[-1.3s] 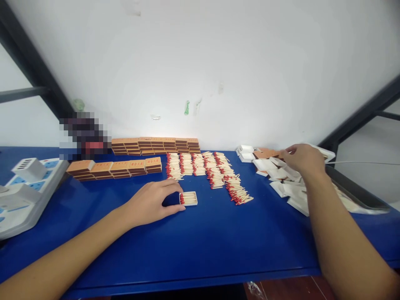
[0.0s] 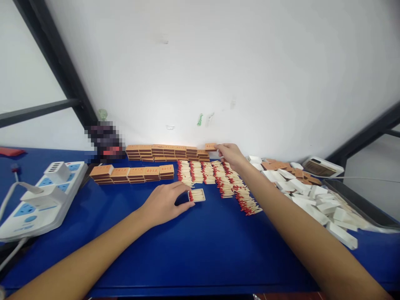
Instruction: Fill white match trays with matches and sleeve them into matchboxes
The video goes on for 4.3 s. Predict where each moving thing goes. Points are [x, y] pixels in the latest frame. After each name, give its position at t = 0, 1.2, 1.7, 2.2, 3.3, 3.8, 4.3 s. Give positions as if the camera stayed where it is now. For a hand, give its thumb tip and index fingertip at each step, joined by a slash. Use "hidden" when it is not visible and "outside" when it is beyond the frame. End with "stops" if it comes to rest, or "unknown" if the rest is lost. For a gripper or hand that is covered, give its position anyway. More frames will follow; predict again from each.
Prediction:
white tray full of matches: [197, 196] [198, 186] [198, 187] hidden hidden hidden hidden
orange matchbox sleeve: [211, 147] [213, 184] [213, 184] [204, 203] [124, 166] [123, 170] [124, 170]
left hand: [193, 202]/[191, 192] [193, 196]/[192, 183] [195, 197]/[193, 182] [204, 221]/[202, 189] [122, 168]/[116, 157] [126, 176]/[119, 159] [128, 178]/[122, 160]
right hand: [212, 146]/[213, 146] [213, 182]/[221, 191] [215, 182]/[218, 191] [208, 197]/[191, 192] [215, 186]/[214, 197] [214, 187]/[217, 199] [214, 187]/[222, 200]

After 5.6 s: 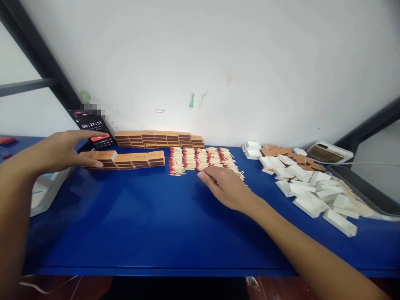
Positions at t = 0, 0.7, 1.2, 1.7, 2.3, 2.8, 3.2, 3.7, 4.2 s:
white match tray: hidden hidden hidden [259, 160] [204, 200] [202, 204] stops
left hand: [111, 161]/[101, 134] [186, 182]/[185, 182] [183, 182]/[184, 182] [182, 183]/[184, 182] [194, 210]/[195, 184] [196, 217]/[195, 195] [198, 215]/[196, 202] stops
right hand: [199, 173]/[210, 187] [263, 158]/[269, 162] [261, 162]/[261, 165] [255, 163]/[262, 165] [213, 207]/[206, 197] [263, 195]/[265, 193] [251, 195]/[254, 198] [245, 201]/[249, 200] [245, 202]/[250, 202]

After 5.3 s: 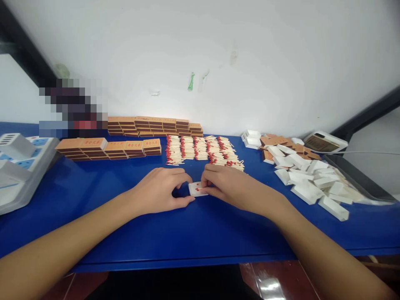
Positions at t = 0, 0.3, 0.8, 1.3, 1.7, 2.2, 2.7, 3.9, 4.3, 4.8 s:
white match tray: [198, 189] [199, 191] [200, 191] [200, 193] [202, 194] [197, 180] [202, 195] stops
small bunch of red-tipped matches: [201, 189] [200, 194] [201, 195] [201, 198] [202, 199] [198, 184] [202, 199] [202, 200] [202, 199] hidden
small bunch of red-tipped matches: hidden hidden hidden hidden hidden hidden [246, 191] [241, 192] [233, 188] [200, 195]
left hand: [191, 197]/[189, 189] [193, 199]/[190, 190] [193, 199]/[192, 189] [194, 200]/[195, 194] [194, 201]/[194, 191] [191, 189]/[189, 179] [194, 203]/[194, 193] stops
right hand: [201, 189]/[205, 190] [198, 193]/[201, 193] [204, 189]/[207, 192] [201, 201]/[204, 203] [204, 193]/[207, 196] [237, 169]/[244, 175] [252, 195]/[256, 195] [243, 191]/[249, 198] [233, 187]/[241, 193] [205, 195]/[203, 197]

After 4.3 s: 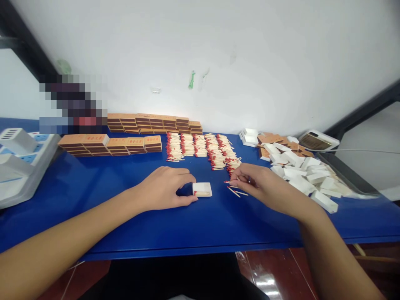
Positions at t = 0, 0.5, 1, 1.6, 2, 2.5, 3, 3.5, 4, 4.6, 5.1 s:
small bunch of red-tipped matches: [231, 182] [200, 190] [200, 190] [203, 191] [202, 190] [202, 191] [203, 193] hidden hidden hidden hidden
small bunch of red-tipped matches: [234, 192] [234, 192] [234, 192] [234, 192] [236, 192] [232, 190] [223, 190] [202, 193] hidden hidden hidden
right hand: [231, 182]/[239, 187] [204, 189]/[203, 192] [203, 189]/[205, 192] [237, 190]/[243, 192] [243, 192]/[246, 195] [234, 189]/[239, 196] [229, 189]/[231, 196] [220, 186]/[219, 189] [237, 185]/[239, 191] [247, 181]/[246, 181] [251, 184]/[252, 189]

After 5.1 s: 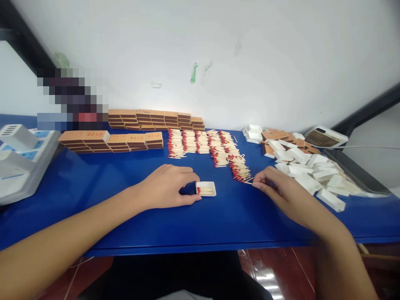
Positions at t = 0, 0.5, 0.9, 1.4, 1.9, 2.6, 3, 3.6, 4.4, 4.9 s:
white match tray: [206, 189] [205, 190] [205, 189] [206, 188] [204, 189] [206, 190] [206, 190] [206, 190] [197, 176] [200, 178]
red-tipped match: [248, 182] [205, 189] hidden hidden hidden hidden hidden hidden hidden hidden
few red-tipped matches: hidden hidden [249, 182] [237, 185] [204, 187] hidden hidden hidden hidden hidden
small bunch of red-tipped matches: hidden hidden hidden hidden hidden [243, 179] [243, 179] [241, 178] [196, 173] [198, 175]
left hand: [198, 195]/[196, 186] [198, 196]/[197, 186] [198, 195]/[197, 186] [199, 195]/[197, 186] [198, 197]/[195, 188] [199, 196]/[197, 188] [199, 196]/[197, 188] [199, 197]/[197, 188] [193, 184]/[188, 178] [194, 185]/[190, 179]
right hand: [254, 180]/[255, 186] [226, 184]/[224, 186] [256, 181]/[253, 178] [243, 183]/[244, 188] [209, 186]/[209, 191] [248, 179]/[247, 177] [247, 180]/[247, 180] [245, 180]/[247, 183] [201, 171]/[205, 174] [203, 173]/[204, 172]

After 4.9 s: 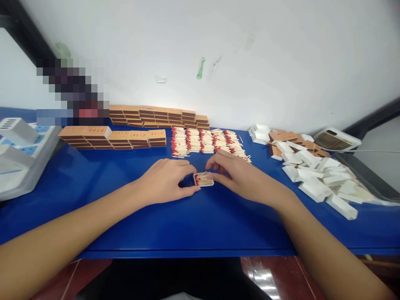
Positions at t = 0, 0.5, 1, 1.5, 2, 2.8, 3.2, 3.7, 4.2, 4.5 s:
white match tray: [204, 179] [204, 180] [204, 181] [204, 180] [204, 181] [204, 181] [205, 181] [211, 191] [207, 185] [207, 183]
small bunch of red-tipped matches: [202, 176] [204, 176] [203, 177] [203, 179] [204, 178] [204, 180] [205, 180] [211, 191] [207, 185] [207, 183]
left hand: [197, 187]/[193, 180] [198, 188]/[195, 179] [198, 188]/[195, 178] [199, 188]/[195, 179] [198, 188]/[195, 179] [198, 188]/[196, 179] [198, 188]/[197, 179] [202, 194]/[200, 186] [198, 190]/[196, 182] [200, 190]/[198, 181]
right hand: [208, 174]/[208, 173] [213, 178]/[219, 184] [209, 177]/[212, 179] [208, 178]/[211, 182] [209, 178]/[211, 181] [211, 178]/[217, 181] [208, 176]/[212, 180] [221, 159]/[223, 165] [250, 171]/[250, 174] [252, 182]/[251, 181]

